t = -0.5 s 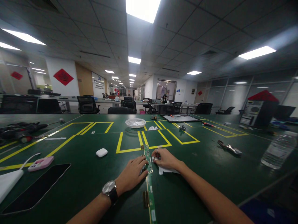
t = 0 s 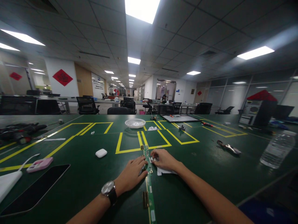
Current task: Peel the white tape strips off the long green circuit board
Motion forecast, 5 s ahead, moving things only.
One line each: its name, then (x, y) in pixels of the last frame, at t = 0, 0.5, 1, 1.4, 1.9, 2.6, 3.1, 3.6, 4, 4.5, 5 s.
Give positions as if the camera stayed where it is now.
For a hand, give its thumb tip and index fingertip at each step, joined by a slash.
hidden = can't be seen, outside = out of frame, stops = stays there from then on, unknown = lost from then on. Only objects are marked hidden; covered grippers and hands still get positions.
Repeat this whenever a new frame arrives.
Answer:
long green circuit board: (149, 178) (147, 177) (147, 176) (154, 149) (155, 145) (155, 145) (155, 145) (155, 146) (154, 145) (147, 174) (147, 176)
white ribbon cable with blue end: (166, 172) (166, 172) (166, 172) (166, 172) (166, 172) (166, 172) (167, 159) (172, 164) (171, 168) stops
left hand: (148, 171)/(149, 165) (147, 172)/(149, 165) (145, 164)/(148, 159) (141, 158)/(144, 156) (144, 164)/(147, 163) (144, 166)/(147, 164) (144, 166)/(147, 165) (144, 166)/(147, 165) (143, 163)/(147, 162) (144, 168)/(148, 161) (148, 173)/(151, 163)
right hand: (153, 162)/(152, 158) (154, 162)/(152, 162) (152, 161)/(145, 161) (167, 148)/(165, 147) (167, 151)/(169, 145) (166, 151)/(169, 145) (165, 152)/(169, 145) (166, 156)/(168, 146) (162, 150)/(163, 147) (152, 162)/(150, 160) (164, 154)/(162, 153)

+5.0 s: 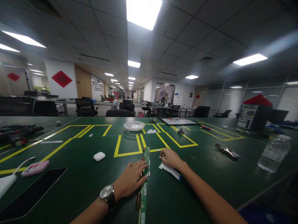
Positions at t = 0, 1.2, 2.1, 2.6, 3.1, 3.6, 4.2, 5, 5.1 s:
long green circuit board: (145, 180) (143, 182) (144, 176) (154, 149) (154, 149) (154, 150) (144, 171) (150, 183) (149, 183)
left hand: (147, 178)/(150, 168) (147, 178)/(149, 169) (140, 165)/(144, 160) (140, 166)/(144, 163) (142, 172)/(147, 169) (143, 172)/(147, 168) (137, 164)/(141, 161) (148, 180)/(149, 170) (148, 180)/(149, 170)
right hand: (162, 158)/(161, 157) (151, 166)/(152, 166) (152, 158)/(146, 159) (170, 150)/(170, 148) (168, 152)/(170, 148) (165, 154)/(169, 148) (155, 162)/(151, 159) (162, 160)/(160, 158) (159, 163)/(157, 160)

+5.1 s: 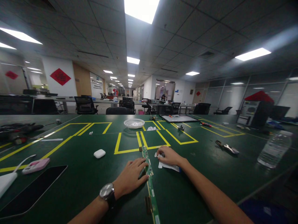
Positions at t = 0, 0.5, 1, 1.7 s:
right hand: (159, 159)/(158, 156) (155, 163)/(153, 160) (154, 163)/(152, 162) (152, 161)/(149, 160)

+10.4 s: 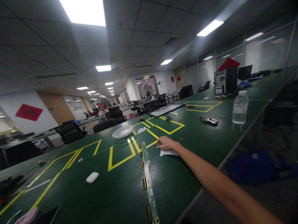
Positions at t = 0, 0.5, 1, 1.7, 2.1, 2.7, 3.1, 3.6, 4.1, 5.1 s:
long green circuit board: (148, 175) (148, 175) (148, 175) (147, 178) (148, 174) (144, 150) (151, 141) (150, 143) (149, 142) (140, 175)
white ribbon cable with blue end: (169, 153) (169, 153) (169, 153) (169, 153) (169, 153) (169, 153) (169, 153) (169, 153) (165, 153) (149, 167)
right hand: (158, 148)/(158, 147) (150, 154)/(149, 153) (149, 155)/(148, 153) (149, 155)/(149, 155) (148, 154)/(148, 155) (162, 139)/(159, 140) (160, 141)/(164, 137) (160, 144)/(163, 138) (158, 139)/(160, 138) (156, 145)/(156, 143)

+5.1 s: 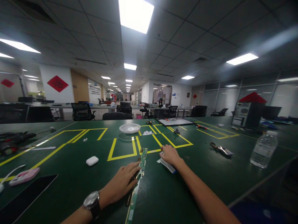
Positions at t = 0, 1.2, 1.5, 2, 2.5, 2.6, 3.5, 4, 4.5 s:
long green circuit board: (139, 179) (138, 188) (138, 188) (138, 188) (139, 184) (139, 183) (149, 152) (149, 152) (142, 161)
left hand: (137, 181)/(143, 170) (140, 181)/(144, 170) (140, 182)/(145, 170) (140, 182)/(145, 171) (140, 182)/(146, 171) (139, 178)/(145, 168) (136, 176)/(141, 172) (136, 177)/(141, 172) (132, 167)/(138, 164)
right hand: (160, 154)/(161, 152) (149, 166)/(147, 164) (148, 165)/(147, 164) (148, 166)/(149, 165) (147, 162)/(144, 160) (148, 162)/(141, 162) (164, 154)/(166, 150) (164, 151)/(165, 150) (152, 158)/(151, 155)

